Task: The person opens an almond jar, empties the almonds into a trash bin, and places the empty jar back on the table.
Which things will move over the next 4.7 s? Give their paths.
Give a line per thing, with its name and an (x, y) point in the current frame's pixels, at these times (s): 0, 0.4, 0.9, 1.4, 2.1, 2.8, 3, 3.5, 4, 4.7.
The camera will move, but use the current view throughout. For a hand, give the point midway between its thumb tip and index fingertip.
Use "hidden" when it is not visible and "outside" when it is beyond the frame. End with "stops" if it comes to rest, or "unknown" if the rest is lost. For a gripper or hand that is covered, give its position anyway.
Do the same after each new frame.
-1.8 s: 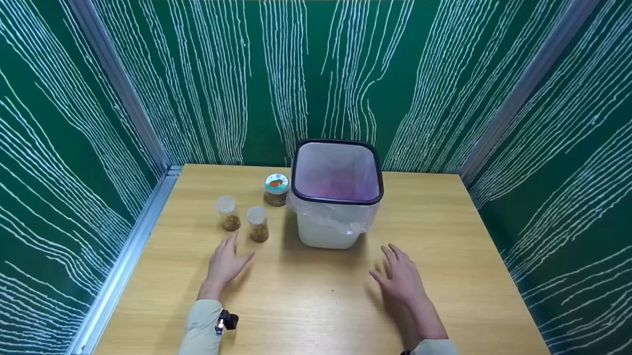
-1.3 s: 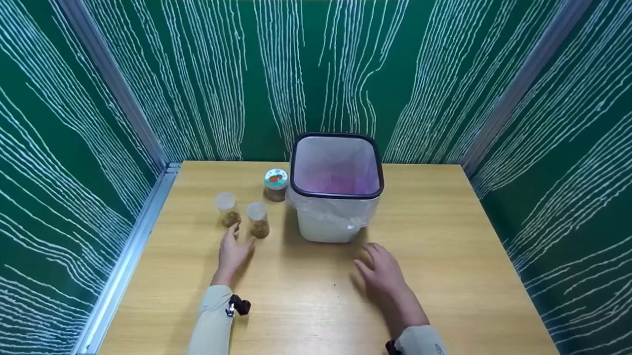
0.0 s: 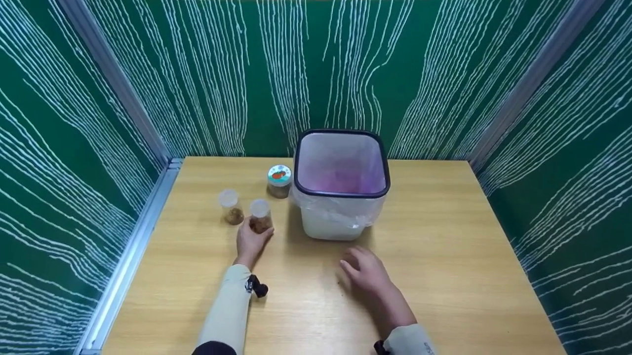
clear plastic almond jar: (261, 218) (262, 219) (271, 225) (274, 235) (287, 232) (304, 227) (308, 229) (317, 235) (323, 238) (324, 244)
translucent white jar lid: (260, 207) (261, 209) (274, 215) (280, 227) (301, 227) (322, 224) (327, 226) (338, 232) (344, 236) (347, 242)
left hand: (278, 222) (279, 224) (285, 227) (287, 235) (298, 233) (313, 228) (316, 230) (323, 234) (327, 237) (330, 242)
right hand: (355, 255) (355, 256) (358, 254) (361, 254) (367, 244) (370, 242) (369, 242) (368, 241) (364, 240) (359, 239)

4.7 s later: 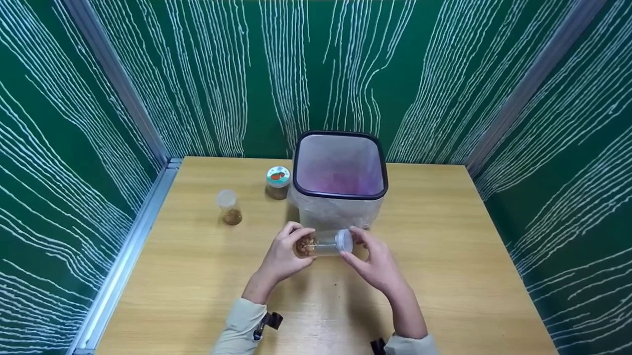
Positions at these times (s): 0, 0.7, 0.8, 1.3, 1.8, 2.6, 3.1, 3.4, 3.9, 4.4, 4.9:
right hand: (356, 239) (355, 241) (355, 241) (357, 244) (357, 247) (356, 246) (353, 250) (352, 249) (359, 248) (370, 235) (361, 246)

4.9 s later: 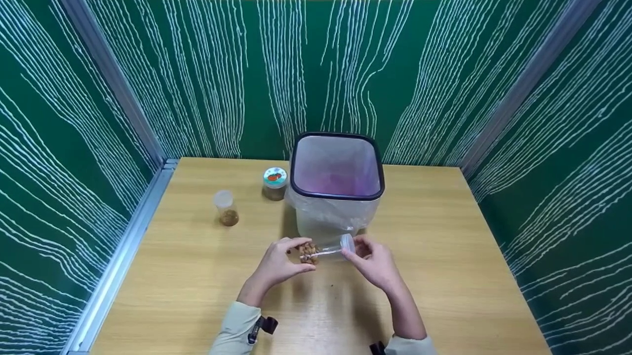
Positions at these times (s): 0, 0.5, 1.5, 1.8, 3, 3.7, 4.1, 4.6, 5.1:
translucent white jar lid: (348, 246) (346, 249) (347, 249) (348, 250) (348, 254) (349, 257) (348, 260) (346, 257) (344, 256)
right hand: (358, 246) (358, 247) (360, 247) (357, 248) (365, 252) (362, 255) (362, 258) (367, 247) (359, 255)

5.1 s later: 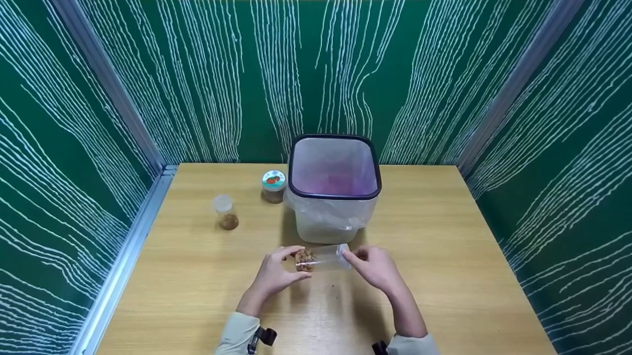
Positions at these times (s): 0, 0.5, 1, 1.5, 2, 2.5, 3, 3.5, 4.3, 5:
translucent white jar lid: (344, 255) (344, 257) (343, 255) (344, 256) (350, 255) (360, 254) (376, 245) (388, 243) (400, 238) (411, 225)
right hand: (358, 254) (357, 254) (361, 244) (354, 252) (358, 252) (370, 250) (387, 242) (399, 237) (413, 234) (423, 220)

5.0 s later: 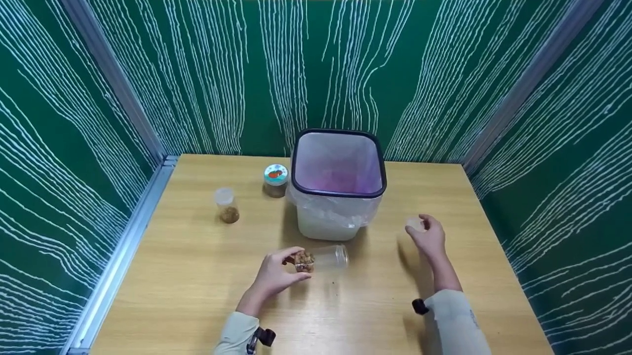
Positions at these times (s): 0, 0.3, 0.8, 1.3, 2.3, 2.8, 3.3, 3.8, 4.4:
right hand: (427, 219) (427, 213) (425, 213) (423, 217) (423, 219) (422, 205) (413, 174) (401, 160) (392, 162)

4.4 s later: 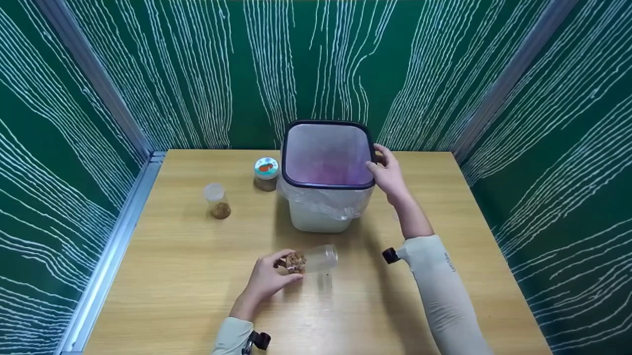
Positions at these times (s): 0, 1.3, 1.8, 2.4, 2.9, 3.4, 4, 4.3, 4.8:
clear plastic almond jar: (311, 259) (299, 230) (286, 207) (276, 185) (277, 170) (280, 153) (283, 147) (283, 148) (281, 142)
left hand: (313, 262) (297, 231) (284, 210) (275, 190) (276, 174) (277, 154) (280, 146) (279, 145) (276, 138)

